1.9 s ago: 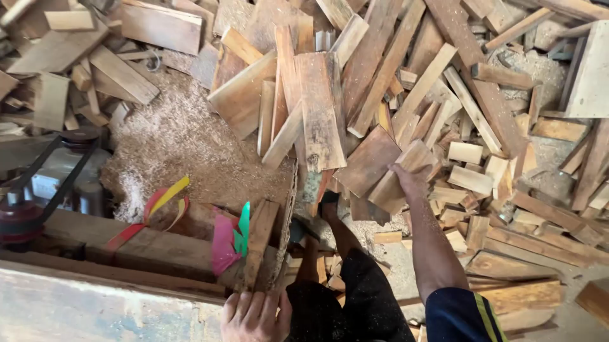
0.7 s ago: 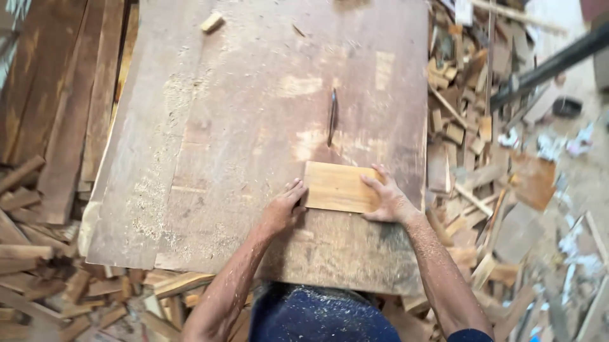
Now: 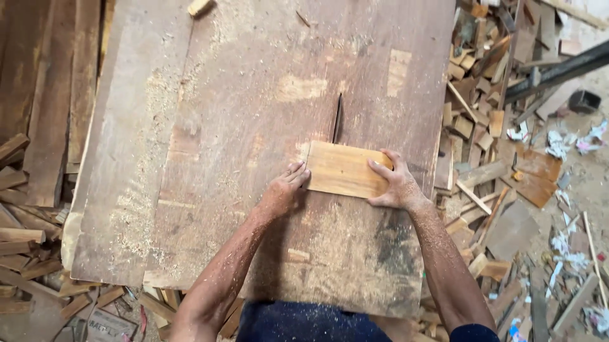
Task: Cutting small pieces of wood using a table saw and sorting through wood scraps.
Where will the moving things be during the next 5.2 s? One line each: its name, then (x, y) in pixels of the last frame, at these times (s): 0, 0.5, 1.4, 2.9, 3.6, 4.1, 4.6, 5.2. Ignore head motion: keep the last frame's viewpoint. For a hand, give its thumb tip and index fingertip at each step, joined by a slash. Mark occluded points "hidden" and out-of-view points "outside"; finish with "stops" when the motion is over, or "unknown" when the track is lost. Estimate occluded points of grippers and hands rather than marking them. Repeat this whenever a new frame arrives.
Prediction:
short yellowish wooden board: (348, 171) (350, 147) (331, 198) (336, 122) (386, 341) hidden hidden hidden
short brown wooden board: (391, 304) (391, 304) (391, 304) (391, 304) (391, 304) (400, 316) (406, 333) (320, 187)
left hand: (296, 191)/(306, 169) (302, 163)/(305, 142) (309, 228)/(306, 199) (309, 153)/(312, 130) (366, 329)/(381, 314) (377, 300)/(386, 295) outside/(373, 299) (294, 216)/(286, 184)
right hand: (371, 204)/(369, 163) (369, 181)/(372, 140) (344, 233)/(349, 204) (345, 158)/(353, 135) outside (422, 324)/outside outside (348, 223)/(354, 199)

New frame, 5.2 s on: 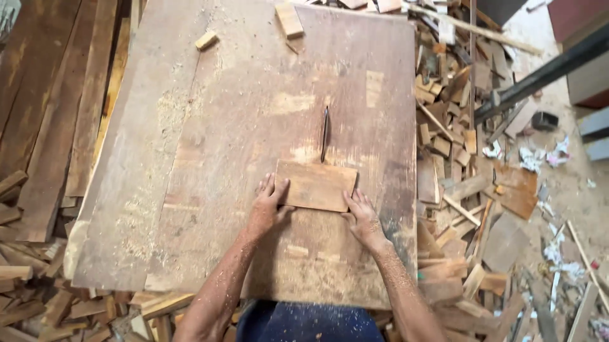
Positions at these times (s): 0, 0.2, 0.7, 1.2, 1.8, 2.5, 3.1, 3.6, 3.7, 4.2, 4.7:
short brown wooden board: (316, 186) (309, 173) (315, 154) (316, 142) (303, 122) (325, 202) (328, 178) (328, 169) (328, 167) (327, 146) (327, 206)
left hand: (294, 207)/(286, 178) (288, 193)/(280, 165) (297, 170)/(283, 141) (301, 159)/(287, 129) (301, 139)/(290, 114) (313, 231)/(307, 194) (302, 203)/(304, 175) (303, 192)/(305, 162) (304, 187)/(305, 161) (302, 164)/(306, 138) (322, 218)/(306, 195)
right hand: (343, 212)/(346, 189) (337, 197)/(338, 175) (343, 176)/(342, 156) (336, 169)/(343, 146) (386, 112)/(395, 108) (339, 228)/(344, 202) (342, 204)/(341, 180) (340, 195)/(342, 170) (340, 194)/(342, 169) (336, 171)/(333, 151) (354, 227)/(372, 209)

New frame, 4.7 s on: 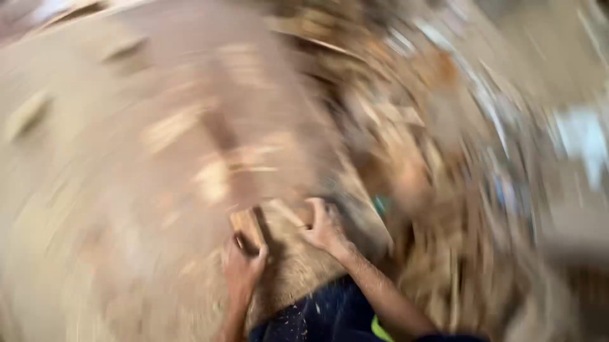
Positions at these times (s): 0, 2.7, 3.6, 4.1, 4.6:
long narrow wooden plank: hidden (424, 184) (430, 169) (520, 211) (404, 253)
right hand: (303, 229)/(309, 199) (393, 209)/(397, 201) (406, 183)/(433, 176) (522, 210)/(527, 208) (447, 233)/(434, 226)

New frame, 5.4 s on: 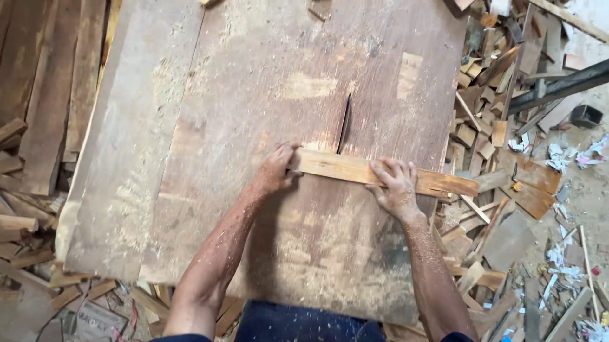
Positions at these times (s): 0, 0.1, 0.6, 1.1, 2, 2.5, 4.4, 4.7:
long narrow wooden plank: (381, 172) (386, 168) (391, 202) (364, 184) (347, 200) (338, 156) hidden hidden
thick orange wooden plank: hidden hidden hidden hidden hidden hidden (451, 272) (484, 311)
left hand: (302, 173)/(300, 146) (302, 167)/(300, 141) (280, 198)/(278, 170) (307, 184)/(303, 169) (310, 219)/(303, 191) (309, 161)/(300, 148) unknown
right hand: (367, 189)/(374, 164) (368, 184)/(376, 160) (372, 197)/(372, 185) (365, 200)/(372, 175) (342, 216)/(351, 183) (364, 171)/(370, 155) (440, 263)/(446, 283) (472, 310)/(476, 313)

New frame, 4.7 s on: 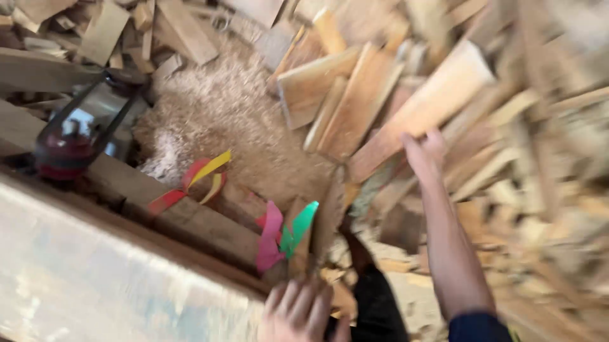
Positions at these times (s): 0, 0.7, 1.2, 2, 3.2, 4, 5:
thick orange wooden plank: (419, 112) outside (96, 333) (60, 327) outside (55, 341) outside
right hand: (405, 137)/(413, 131) outside/(248, 320) (137, 333)/(81, 327) (107, 321)/(51, 316) (150, 332)/(91, 310) (106, 313)/(48, 300) outside

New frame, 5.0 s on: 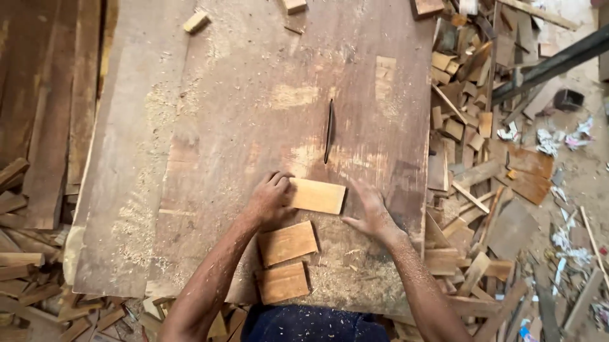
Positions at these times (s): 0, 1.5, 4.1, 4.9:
thick orange wooden plank: (315, 196) (319, 139) hidden hidden
wide orange wooden board: hidden hidden (446, 294) (471, 314)
left hand: (296, 206)/(291, 183) (291, 151)/(290, 127) (351, 318)/(348, 308) (464, 319)/(462, 284)
right hand: (341, 216)/(354, 175) (339, 153)/(346, 135) (447, 306)/(450, 310) outside/(469, 329)

